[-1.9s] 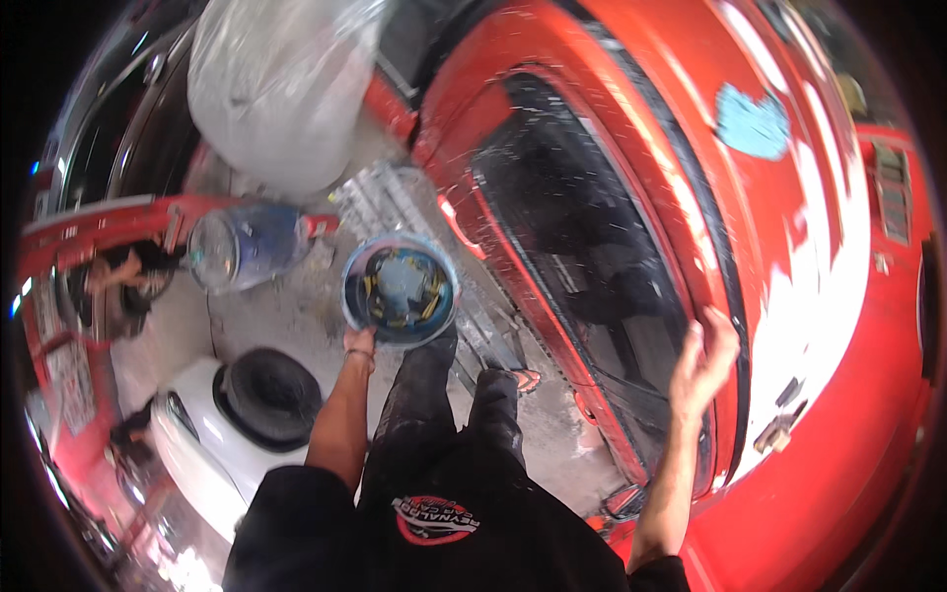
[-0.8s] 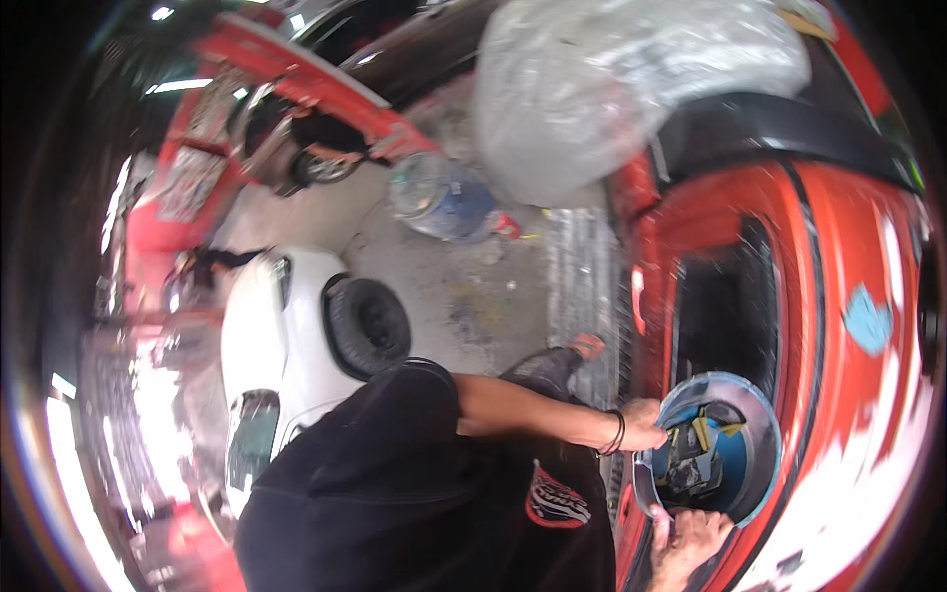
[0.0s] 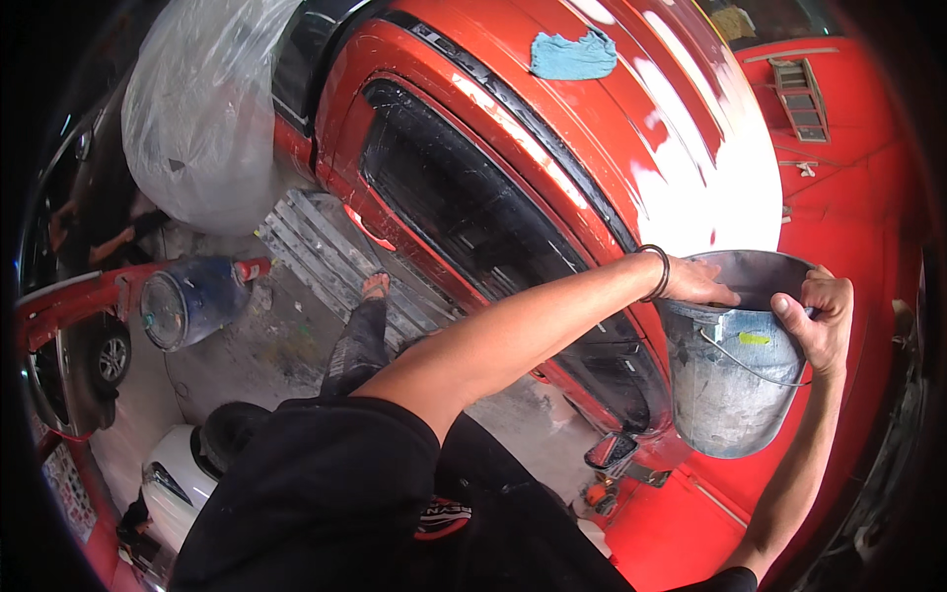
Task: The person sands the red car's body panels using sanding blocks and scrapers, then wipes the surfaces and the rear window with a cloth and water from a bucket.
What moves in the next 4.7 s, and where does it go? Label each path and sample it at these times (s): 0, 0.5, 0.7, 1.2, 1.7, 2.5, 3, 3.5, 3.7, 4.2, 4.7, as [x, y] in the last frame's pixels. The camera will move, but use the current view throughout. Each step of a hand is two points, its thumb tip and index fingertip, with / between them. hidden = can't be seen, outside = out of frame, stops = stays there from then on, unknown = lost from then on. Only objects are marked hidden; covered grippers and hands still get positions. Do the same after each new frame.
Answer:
blue-gray plastic bucket: [735, 352] [775, 274] [796, 242] [785, 229] [340, 342] [287, 247] [297, 258] stops
light blue cloth: [573, 55] [573, 55] [573, 55] [573, 55] [573, 55] [573, 55] [608, 68] [632, 138] [661, 198] [650, 212] [649, 226]
left hand: [739, 305]/[713, 274] [750, 216]/[729, 206] [764, 174]/[734, 157] [693, 117]/[663, 101] [335, 335]/[338, 328] [300, 287]/[296, 292] [306, 304]/[312, 307] [490, 202]/[498, 177] [606, 175]/[618, 153] [603, 188]/[605, 161] [607, 199]/[604, 170]
right hand: [774, 299]/[808, 321] [777, 183]/[831, 192] [800, 143]/[856, 159] [846, 261]/[882, 253] [412, 344]/[423, 300] [685, 203]/[692, 200] [596, 43]/[627, 42] [684, 142]/[675, 135] [708, 212]/[710, 207] [662, 228]/[685, 225] [653, 233]/[678, 232]

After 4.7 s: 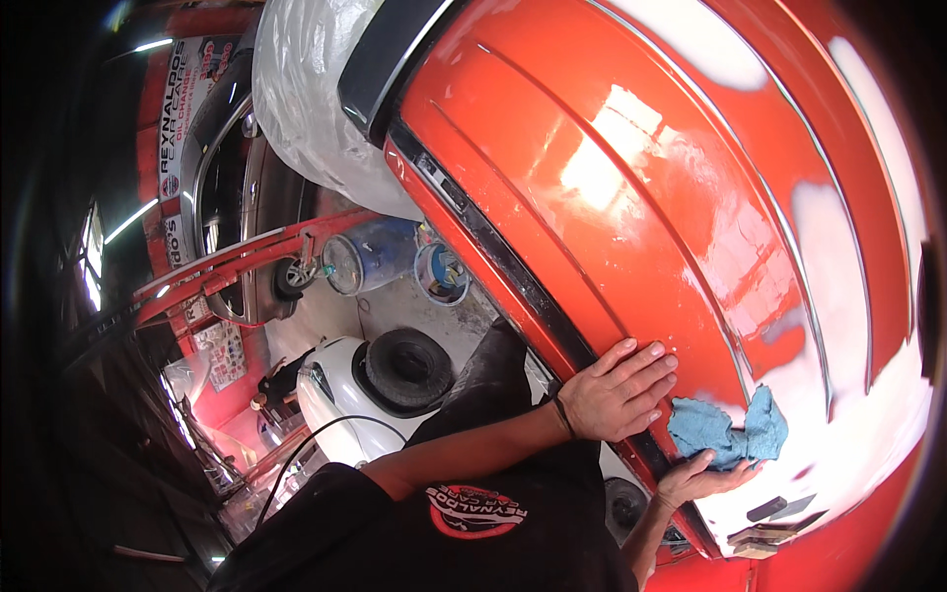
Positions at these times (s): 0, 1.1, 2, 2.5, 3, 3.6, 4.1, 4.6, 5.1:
light blue cloth: [728, 429] [752, 427] [474, 148] [403, 233] [705, 379] [708, 375] [715, 384] [614, 357] [409, 296]
stack of sanding blocks and sandpaper: [767, 539] [767, 539] [767, 539] [767, 539] [767, 539] [767, 529] [741, 542] [621, 503] [424, 402]
left hand: [654, 413]/[669, 376] [668, 438]/[694, 377] [402, 403]/[402, 403] [378, 242]/[421, 223] [687, 414]/[718, 401] [693, 416]/[722, 395] [700, 425]/[728, 405] [593, 373]/[621, 383] [395, 309]/[397, 300]
right hand: [714, 450]/[752, 457] [758, 443]/[790, 461] [432, 183]/[451, 141] [395, 271]/[413, 233] [740, 549]/[733, 535] [786, 515]/[787, 496] [759, 540]/[767, 518] [657, 505]/[686, 470] [451, 403]/[507, 362]

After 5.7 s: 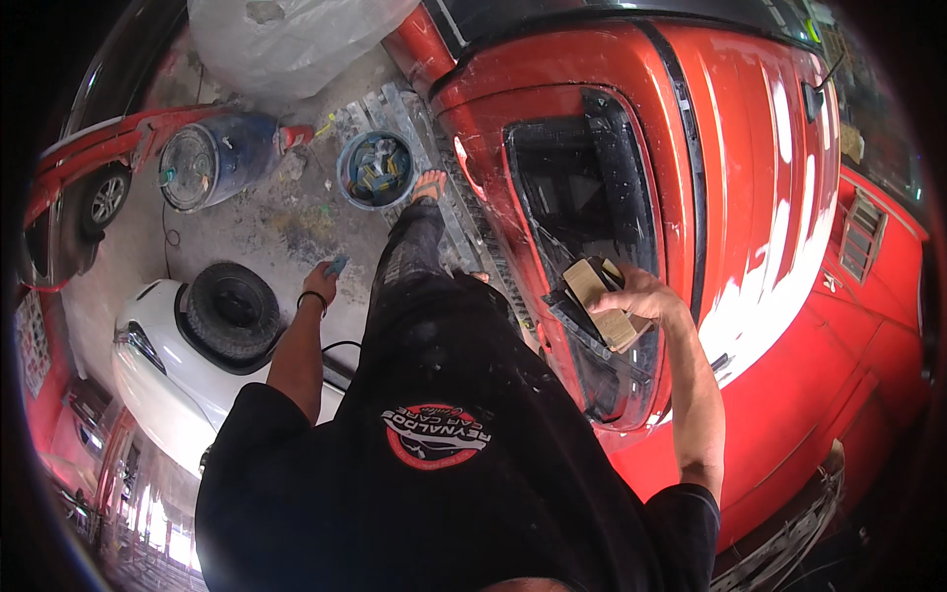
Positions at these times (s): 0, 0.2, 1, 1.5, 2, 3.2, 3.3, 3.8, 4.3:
light blue cloth: [336, 266] [338, 252] [343, 248] [352, 237] [359, 220] [437, 200] [519, 206] [700, 310] [700, 304]
stack of sanding blocks and sandpaper: [599, 302] [597, 308] [597, 313] [599, 311] [599, 297] outside stops
left hand: [333, 275]/[329, 264] [334, 261]/[329, 252] [341, 256]/[334, 244] [349, 246]/[344, 234] [354, 232]/[349, 220] [428, 196]/[428, 182] [518, 203]/[521, 187] [695, 319]/[705, 308] [693, 313]/[704, 300]
right hand: [595, 310]/[603, 276] [592, 315]/[600, 281] [588, 322]/[597, 289] [589, 317]/[602, 287] [591, 305]/[611, 276] [722, 35]/[722, 52] [753, 131]/[749, 135] [718, 360]/[714, 371] [717, 350]/[714, 358]

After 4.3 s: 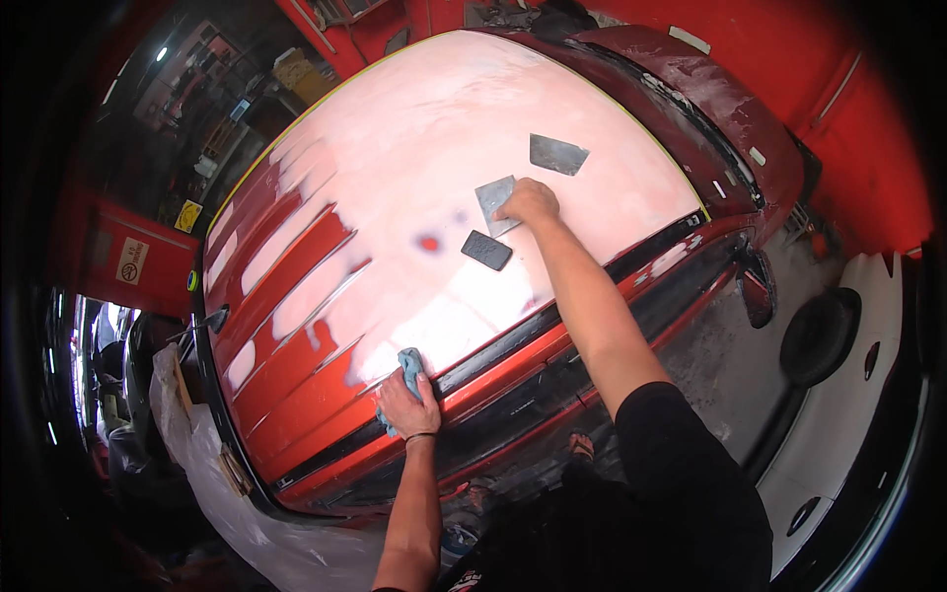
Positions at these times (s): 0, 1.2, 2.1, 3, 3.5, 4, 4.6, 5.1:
light blue cloth: [405, 377] [408, 390] outside outside outside outside [420, 583] [313, 520]
flat metal scraper: [499, 204] [557, 160] [220, 416] stops
flat metal scraper: [558, 154] [549, 132] [218, 403] [219, 415] stops
small black sanding pad: [487, 250] [487, 250] [487, 250] [497, 236] [502, 229] [244, 451] [228, 473] [228, 473]
left hand: [423, 376]/[402, 368] [431, 378]/[409, 368] outside outside outside outside [413, 589]/[416, 580] [322, 543]/[313, 517]
right hand: [501, 214]/[530, 188] [569, 143]/[566, 140] [226, 403]/[224, 399] [459, 247]/[471, 232] [515, 237]/[521, 217] [260, 442]/[247, 432] [269, 516]/[262, 511] [313, 522]/[309, 498]

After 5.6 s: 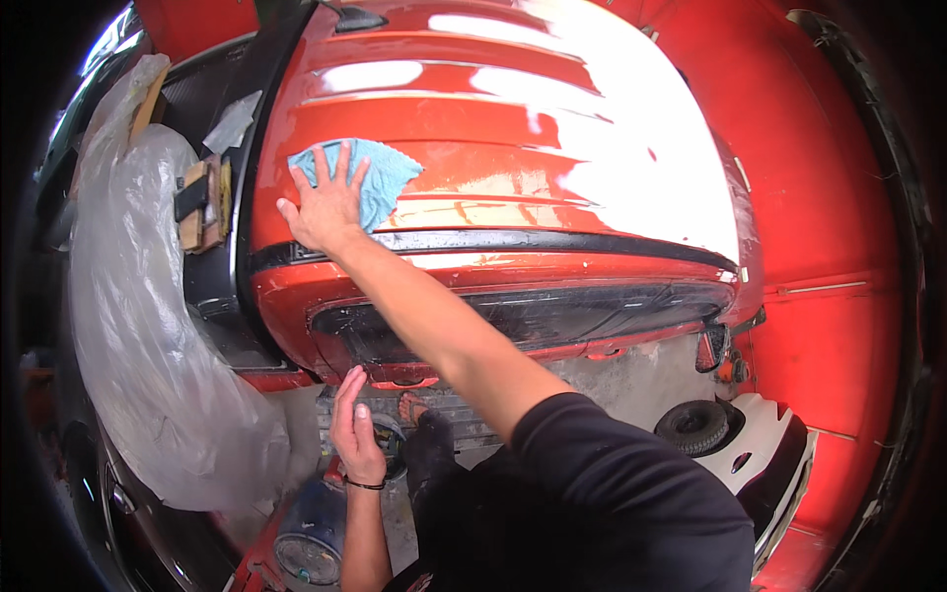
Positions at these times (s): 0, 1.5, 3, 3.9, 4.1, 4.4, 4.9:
light blue cloth: [363, 178] [730, 288] [620, 77] [708, 166] [716, 196] [724, 233] [714, 253]
left hand: [359, 405]/[361, 375] [641, 222]/[630, 199] [657, 198]/[650, 173] [647, 190]/[644, 165] [642, 184]/[638, 160] [636, 175]/[627, 153] [632, 169]/[625, 149]
right hand: [279, 204]/[294, 164] [742, 286]/[740, 278] [610, 70]/[615, 60] [705, 159]/[710, 161] [713, 190]/[719, 191] [719, 233]/[727, 232] [705, 260]/[718, 252]

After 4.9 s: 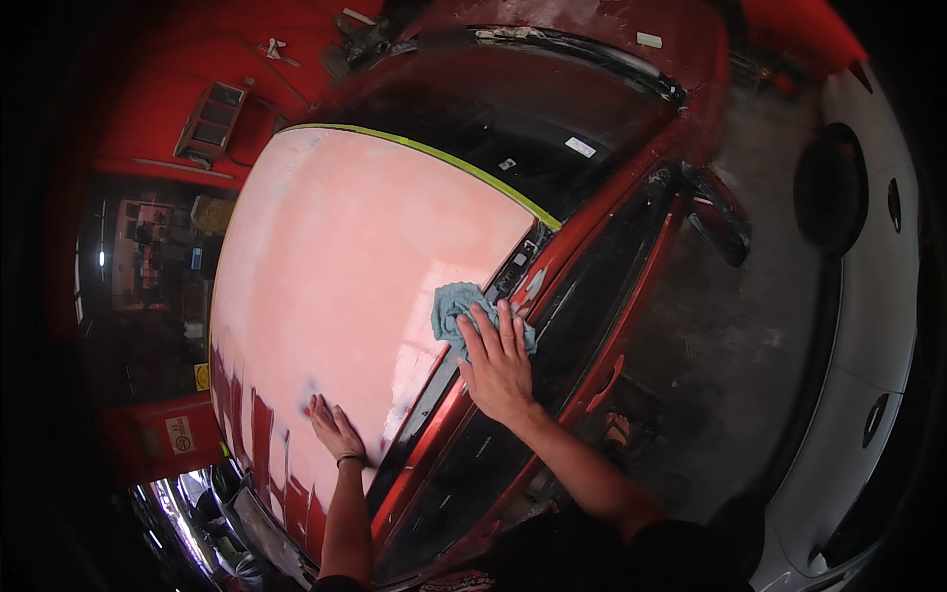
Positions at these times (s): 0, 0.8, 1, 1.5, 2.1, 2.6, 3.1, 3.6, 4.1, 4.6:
light blue cloth: [471, 317] [521, 149] [472, 164] [573, 218] [476, 159] [469, 152] [527, 186] [573, 174] [556, 223] [716, 483]
left hand: [335, 408]/[319, 398] [337, 411]/[320, 400] [338, 409]/[321, 397] [340, 408]/[322, 397] [343, 409]/[324, 397] [343, 408]/[324, 395] [343, 408]/[323, 396] [343, 405]/[324, 394] [341, 402]/[323, 392] [345, 380]/[333, 369]
right hand: [467, 354]/[469, 311] [514, 153]/[523, 144] [484, 174]/[483, 164] [546, 216]/[557, 216] [470, 160]/[465, 147] [464, 148]/[457, 138] [521, 180]/[514, 168] [566, 190]/[571, 169] [562, 252]/[559, 222] [722, 488]/[736, 474]

